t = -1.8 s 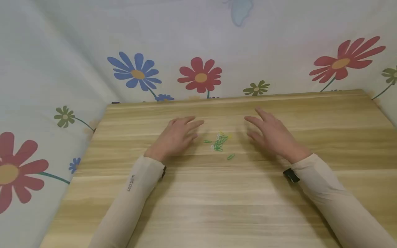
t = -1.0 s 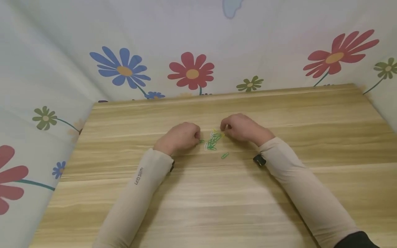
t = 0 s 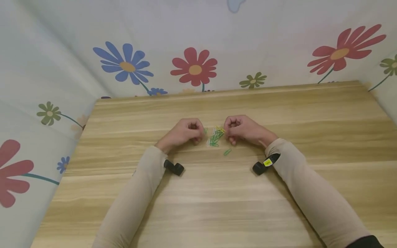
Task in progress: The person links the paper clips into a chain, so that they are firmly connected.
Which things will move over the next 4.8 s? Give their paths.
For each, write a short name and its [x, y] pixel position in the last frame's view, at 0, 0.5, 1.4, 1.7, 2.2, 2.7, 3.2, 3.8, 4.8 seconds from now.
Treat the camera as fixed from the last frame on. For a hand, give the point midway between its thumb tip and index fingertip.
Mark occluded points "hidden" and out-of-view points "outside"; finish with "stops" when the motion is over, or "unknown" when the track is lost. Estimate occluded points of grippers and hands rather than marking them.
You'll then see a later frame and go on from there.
green paper clip: [205, 131] [210, 126] [214, 130] [214, 130] [215, 129] [216, 131] [213, 131] hidden hidden
yellow paper clip: [222, 130] [222, 132] [218, 127] [220, 126] [218, 127] [217, 128] [217, 128] [212, 128] [216, 130]
green paper clip: [228, 152] [228, 152] [228, 152] [228, 152] [228, 152] [228, 152] [228, 152] [228, 152] [225, 132]
left hand: [199, 134] [204, 125] [209, 128] [209, 128] [212, 129] [213, 134] [209, 131] [208, 129] [210, 133]
right hand: [222, 133] [219, 129] [218, 125] [220, 122] [219, 123] [217, 125] [219, 124] [222, 146] [224, 134]

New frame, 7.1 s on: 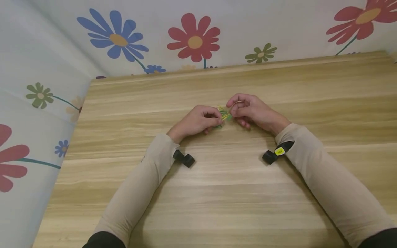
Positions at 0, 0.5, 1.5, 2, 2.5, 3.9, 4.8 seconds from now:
yellow paper clip: [225, 118] [225, 117] [225, 118] [225, 118] [226, 119] [231, 118] [232, 113]
green paper clip: [230, 116] [231, 117] [230, 117] [230, 116] [230, 117] [232, 116] [234, 109]
left hand: [218, 122] [217, 122] [217, 123] [217, 125] [217, 124] [221, 126] [227, 120]
right hand: [226, 111] [226, 111] [226, 112] [227, 110] [226, 111] [227, 110] [231, 104]

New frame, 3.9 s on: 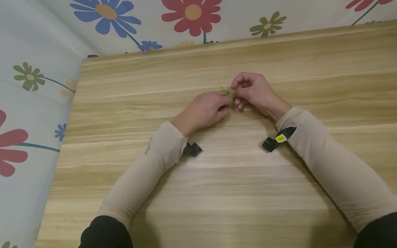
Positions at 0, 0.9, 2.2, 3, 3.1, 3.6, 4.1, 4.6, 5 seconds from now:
yellow paper clip: [232, 101] [234, 95] [234, 98] [225, 100] [224, 101] [206, 98] [196, 98] [198, 100] [197, 103]
green paper clip: [234, 99] [236, 90] [237, 90] [227, 91] [227, 91] [209, 89] [196, 86] [200, 87] [204, 93]
green paper clip: hidden hidden hidden hidden hidden hidden [222, 93] [223, 86] [213, 94]
left hand: [222, 109] [228, 103] [227, 109] [222, 90] [223, 93] [205, 96] [195, 92] [197, 95] [200, 98]
right hand: [228, 91] [233, 85] [234, 84] [226, 83] [226, 83] [223, 93] [220, 91] [222, 88] [213, 99]

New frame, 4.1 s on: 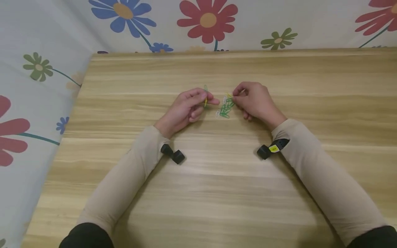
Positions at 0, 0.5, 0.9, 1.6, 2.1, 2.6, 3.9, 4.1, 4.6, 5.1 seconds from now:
yellow paper clip: [205, 103] [207, 105] [206, 108] [205, 108] [205, 107] [209, 114] [207, 106] stops
green paper clip: [206, 91] [210, 92] [213, 98] [219, 107] [214, 99] [213, 108] [209, 99] stops
green paper clip: [230, 101] [232, 93] [222, 100] [223, 107] [221, 99] [221, 103] [212, 89] stops
left hand: [205, 97] [207, 100] [209, 104] [214, 112] [208, 102] [214, 105] [207, 99] stops
right hand: [228, 98] [231, 96] [221, 106] [221, 107] [222, 103] [221, 102] [229, 96] [230, 96] [226, 94] [223, 100]

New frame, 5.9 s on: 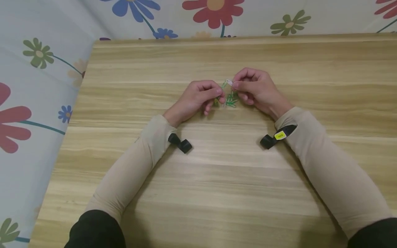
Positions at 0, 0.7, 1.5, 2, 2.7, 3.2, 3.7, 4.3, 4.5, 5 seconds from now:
yellow paper clip: [216, 100] [212, 99] hidden hidden hidden hidden hidden [207, 98] stops
green paper clip: [220, 93] hidden hidden hidden hidden hidden hidden [211, 93] stops
green paper clip: [225, 85] [224, 86] [224, 89] [224, 91] [224, 91] [223, 92] [222, 93] [218, 88] stops
white paper clip: [230, 82] [228, 85] [227, 89] [228, 89] [230, 87] [229, 90] [228, 92] [223, 87] stops
left hand: [218, 94] [215, 94] [216, 93] [217, 96] [216, 95] [214, 95] [214, 97] [211, 94] [212, 92] [210, 96]
right hand: [229, 84] [226, 84] [225, 85] [228, 85] [228, 80] [226, 82] [223, 85] [217, 88] [218, 91] [222, 88]

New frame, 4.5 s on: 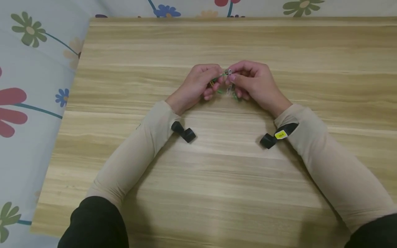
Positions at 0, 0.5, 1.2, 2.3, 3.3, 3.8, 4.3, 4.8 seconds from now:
green paper clip: [220, 92] [217, 94] [218, 92] [214, 101] hidden hidden hidden hidden
yellow paper clip: [212, 84] [211, 84] [209, 85] [216, 91] hidden hidden [218, 92] hidden
green paper clip: [215, 80] [215, 80] [214, 81] [220, 82] [218, 92] [218, 92] [217, 86] [218, 93]
green paper clip: [223, 74] [225, 75] [224, 74] [228, 76] hidden hidden [219, 78] [220, 84]
white paper clip: [230, 73] [231, 72] [232, 72] [237, 70] [228, 71] stops
right hand: [224, 77] [228, 74] [230, 73] [237, 73] [242, 67] [245, 68] [240, 79] [241, 82]

